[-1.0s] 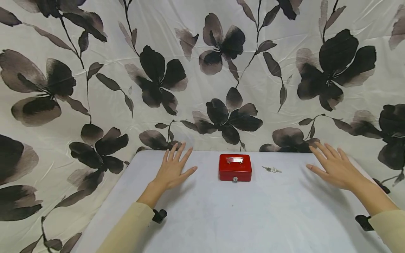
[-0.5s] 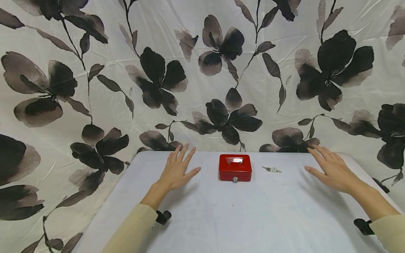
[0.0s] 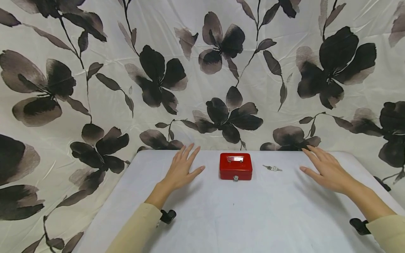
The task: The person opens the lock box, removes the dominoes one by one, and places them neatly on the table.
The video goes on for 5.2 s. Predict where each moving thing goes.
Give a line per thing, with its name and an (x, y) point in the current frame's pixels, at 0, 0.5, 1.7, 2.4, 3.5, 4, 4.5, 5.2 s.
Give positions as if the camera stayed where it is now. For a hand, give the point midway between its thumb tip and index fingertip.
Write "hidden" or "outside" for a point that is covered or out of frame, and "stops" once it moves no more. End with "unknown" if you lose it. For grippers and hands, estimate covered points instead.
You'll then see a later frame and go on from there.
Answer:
left hand: (196, 156) (200, 157) (206, 161) (211, 162) (218, 164) stops
right hand: (294, 157) (288, 160) (276, 163) (267, 164) (266, 167) stops

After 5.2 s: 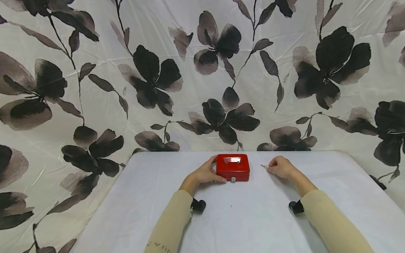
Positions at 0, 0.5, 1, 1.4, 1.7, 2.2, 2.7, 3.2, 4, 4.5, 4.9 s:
small silver keys on a ring: (267, 167) (267, 166) (267, 166) (268, 166) (269, 165) (269, 164) (267, 167) (262, 171) (250, 175) (244, 177) (242, 179)
right hand: (262, 169) (263, 169) (263, 168) (263, 168) (263, 167) (262, 165) (260, 167) (256, 171) (245, 176) (239, 178) (237, 180)

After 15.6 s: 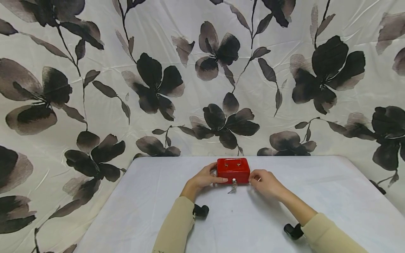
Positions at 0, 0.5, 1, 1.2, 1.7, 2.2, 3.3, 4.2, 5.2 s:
right hand: (243, 181) (243, 178) (241, 177) (240, 176) (238, 172) (237, 170) (237, 168) (237, 165) (237, 160)

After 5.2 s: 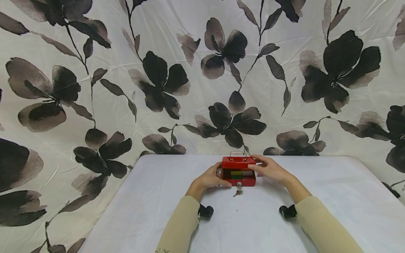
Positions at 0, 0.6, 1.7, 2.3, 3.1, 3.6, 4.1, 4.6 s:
right hand: (243, 160) (243, 156) (244, 152) stops

